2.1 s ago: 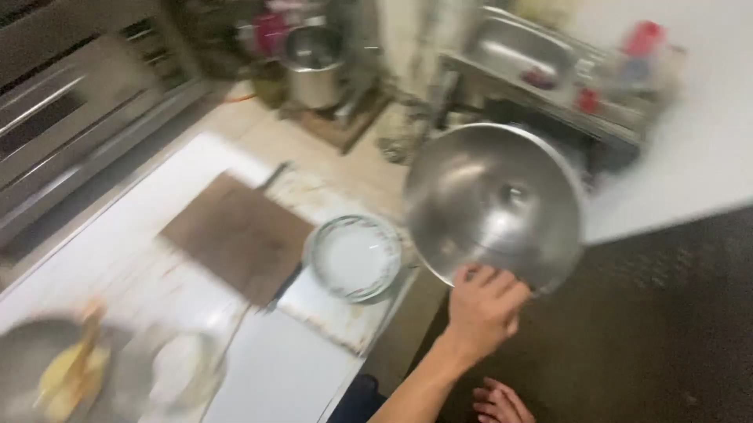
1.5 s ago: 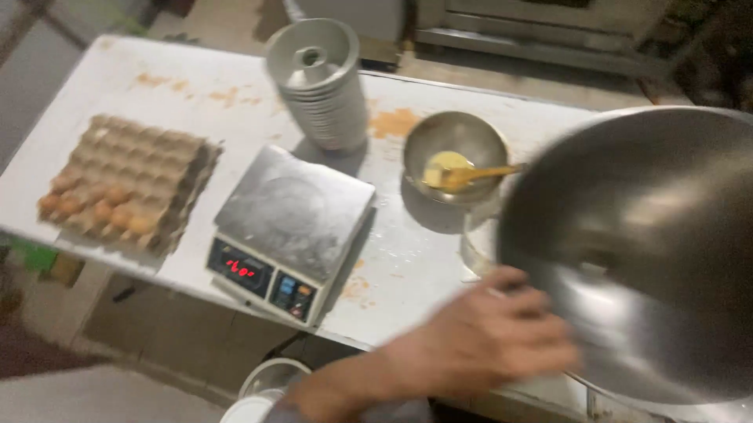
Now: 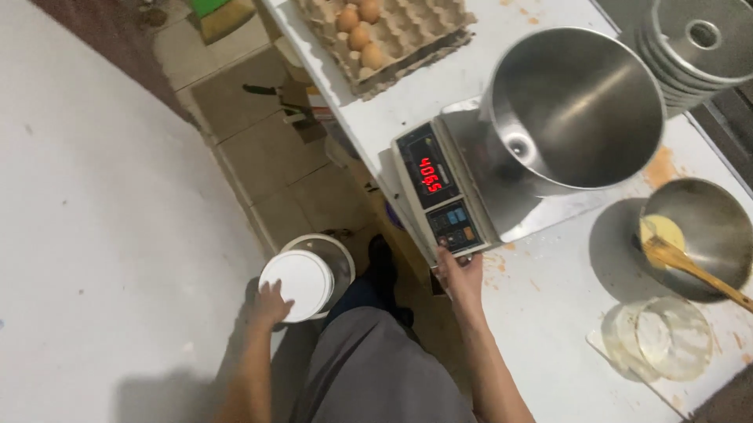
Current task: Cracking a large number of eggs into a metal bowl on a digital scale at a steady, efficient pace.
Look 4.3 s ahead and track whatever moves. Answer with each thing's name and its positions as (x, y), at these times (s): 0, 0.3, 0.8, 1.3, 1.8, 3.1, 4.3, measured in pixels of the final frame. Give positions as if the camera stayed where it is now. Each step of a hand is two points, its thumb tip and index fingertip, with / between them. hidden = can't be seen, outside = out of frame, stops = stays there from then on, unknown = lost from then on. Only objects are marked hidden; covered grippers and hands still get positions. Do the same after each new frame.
white plastic bucket with lid: (304, 280) (301, 281) (282, 265) hidden hidden hidden hidden
left hand: (295, 300)/(279, 281) (301, 330)/(294, 312) (281, 275)/(277, 264) (284, 198)/(281, 196) (356, 118)/(364, 115) (378, 114)/(380, 113) (384, 115)/(384, 114)
right hand: (440, 248)/(464, 246) (443, 241)/(454, 241) (449, 247)/(461, 242) (450, 265)/(457, 262) (476, 271)/(479, 265) (478, 264)/(474, 266) (479, 267)/(472, 269)

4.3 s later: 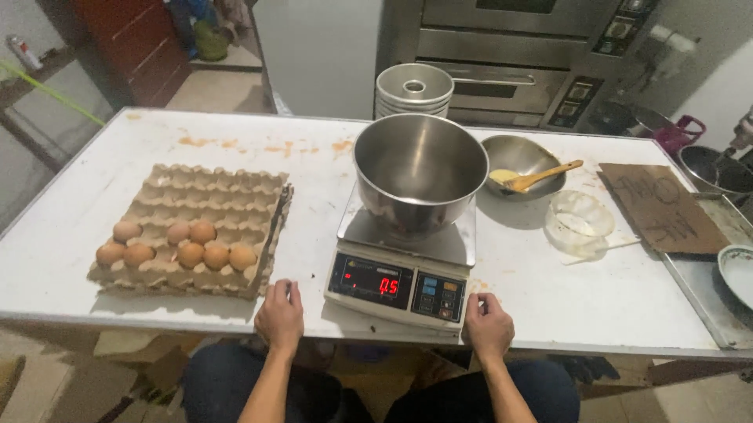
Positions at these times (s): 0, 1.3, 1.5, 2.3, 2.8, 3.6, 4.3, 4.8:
light brown egg: (241, 256) (241, 256) (242, 255) (246, 252) (358, 391) (438, 367) (480, 164) (477, 158)
brown egg: (215, 255) (215, 255) (215, 255) (215, 255) (215, 255) (244, 271) (272, 286) (271, 290)
left hand: (294, 284)/(291, 285) (284, 293)/(286, 293) (248, 271)/(247, 251) (246, 255)/(234, 244) (368, 400)/(355, 374) (219, 250)/(197, 236) (258, 285)/(274, 265) (258, 288)/(275, 270)
right hand: (475, 296)/(472, 304) (466, 301)/(458, 289) (486, 308)/(479, 300) (464, 378)/(456, 370) (361, 412)/(362, 371) (433, 374)/(435, 349) (468, 178)/(472, 149) (468, 167)/(473, 139)

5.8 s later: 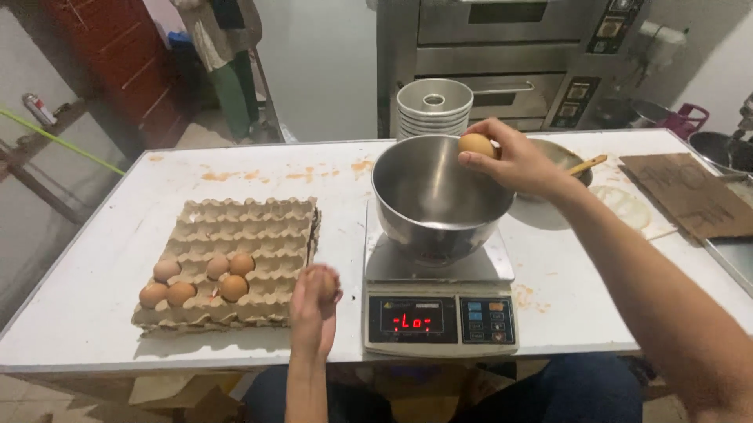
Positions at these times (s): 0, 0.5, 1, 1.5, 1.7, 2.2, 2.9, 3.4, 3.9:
light brown egg: (475, 148) (467, 147) (455, 140) (448, 139) (448, 140) (441, 133) (451, 145) (451, 154) (398, 153)
brown egg: (326, 286) hidden hidden hidden hidden (418, 172) (430, 187) hidden hidden
left hand: (320, 270)/(328, 268) (430, 150)/(421, 164) (467, 149)/(445, 125) (454, 148)/(443, 121) (449, 145)/(441, 120) (440, 141)/(439, 126) (450, 163)/(457, 145) (439, 173)/(442, 136) (396, 180)/(384, 156)
right hand: (461, 155)/(462, 141) (471, 131)/(466, 132) (462, 154)/(459, 126) (458, 151)/(450, 121) (465, 148)/(451, 119) (481, 135)/(456, 125) (455, 140)/(471, 115) (460, 165)/(459, 131) (398, 146)/(385, 131)

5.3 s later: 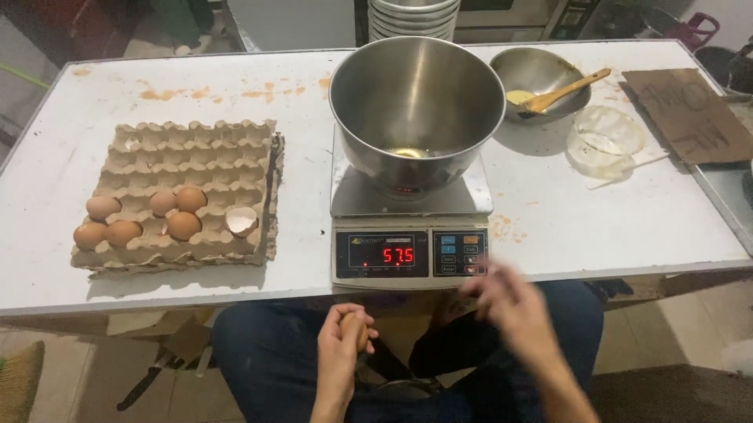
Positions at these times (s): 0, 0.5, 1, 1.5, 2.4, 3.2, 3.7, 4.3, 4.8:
large steel mixing bowl: (416, 113) (416, 113) (416, 113) (416, 113) (343, 88) (552, 174) (517, 218) (511, 224) (511, 224)
digital kitchen scale: (411, 214) (411, 214) (411, 214) (407, 213) (355, 184) stops
brown egg: (355, 330) (399, 363) (386, 347) (373, 320) (338, 315) (344, 321) (415, 296) (605, 244) (618, 214)
left hand: (363, 312)/(364, 314) (407, 325)/(411, 334) (391, 308)/(395, 301) (369, 281)/(380, 285) (335, 279)/(352, 278) (342, 301)/(348, 303) (423, 299)/(417, 275) (506, 304)/(485, 254) (407, 297)/(410, 292)
right hand: (482, 281)/(473, 259) (545, 139)/(520, 140) (510, 213)/(496, 209) (474, 223)/(470, 208) (417, 50)/(410, 89) (627, 193)/(620, 208) (599, 235)/(615, 229) (584, 263)/(596, 228) (602, 221)/(607, 187)

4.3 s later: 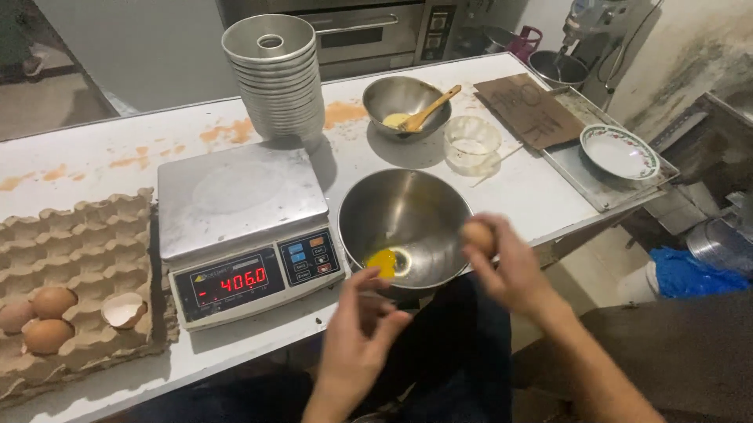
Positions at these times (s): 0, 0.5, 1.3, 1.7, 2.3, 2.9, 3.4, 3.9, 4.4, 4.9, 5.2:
brown egg: (478, 237) (480, 209) (409, 208) (408, 205) (415, 207) (412, 217) (414, 199) (391, 197) (111, 313) (122, 314) (122, 314)
brown egg: (47, 336) (47, 336) (47, 336) (47, 336) (47, 336) (47, 336) (47, 336) (47, 336) (47, 336) (31, 336) (217, 259)
left hand: (406, 317)/(382, 274) (325, 336)/(329, 329) (411, 224)/(407, 195) (402, 218)/(404, 189) (409, 220)/(411, 198) (414, 231)/(422, 204) (411, 217)/(409, 186) (396, 217)/(389, 187) (138, 303)/(94, 300) (50, 332)/(12, 344) (232, 272)/(202, 256)
right hand: (466, 258)/(468, 226) (469, 218)/(467, 189) (405, 220)/(407, 191) (432, 207)/(407, 188) (422, 208)/(413, 176) (418, 220)/(414, 180) (416, 204)/(416, 181) (431, 193)/(419, 168) (417, 198)/(408, 176) (425, 194)/(417, 172) (413, 238)/(407, 198)

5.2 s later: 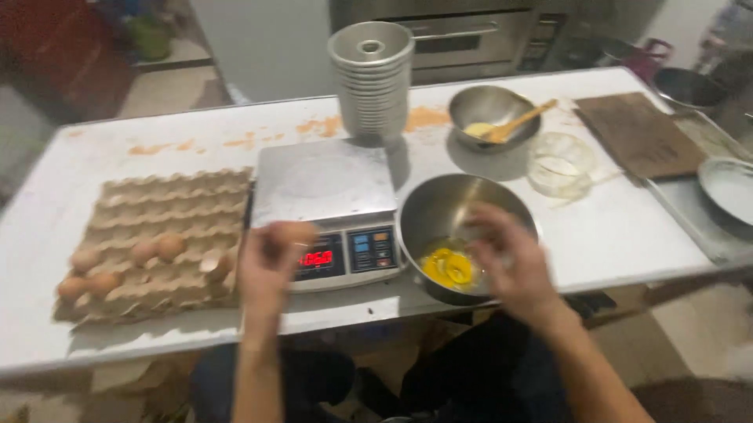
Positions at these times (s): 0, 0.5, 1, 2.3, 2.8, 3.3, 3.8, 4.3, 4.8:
brown egg: (294, 235) (547, 230) (555, 224) (470, 219) (470, 219) (470, 215) (470, 211) (480, 233) (470, 206)
left hand: (305, 248)/(283, 230) (485, 246)/(473, 227) (475, 242)/(469, 225) (467, 231)/(470, 205) (465, 233)/(469, 207) (460, 224)/(466, 199) (459, 220)/(464, 199) (471, 242)/(486, 215) (462, 222)/(466, 193)
right hand: (474, 246)/(475, 205) (523, 242)/(539, 205) (538, 232)/(552, 199) (466, 231)/(468, 203) (469, 232)/(468, 205) (502, 218)/(482, 199) (489, 215)/(483, 189) (470, 230)/(487, 191) (487, 218)/(498, 187)

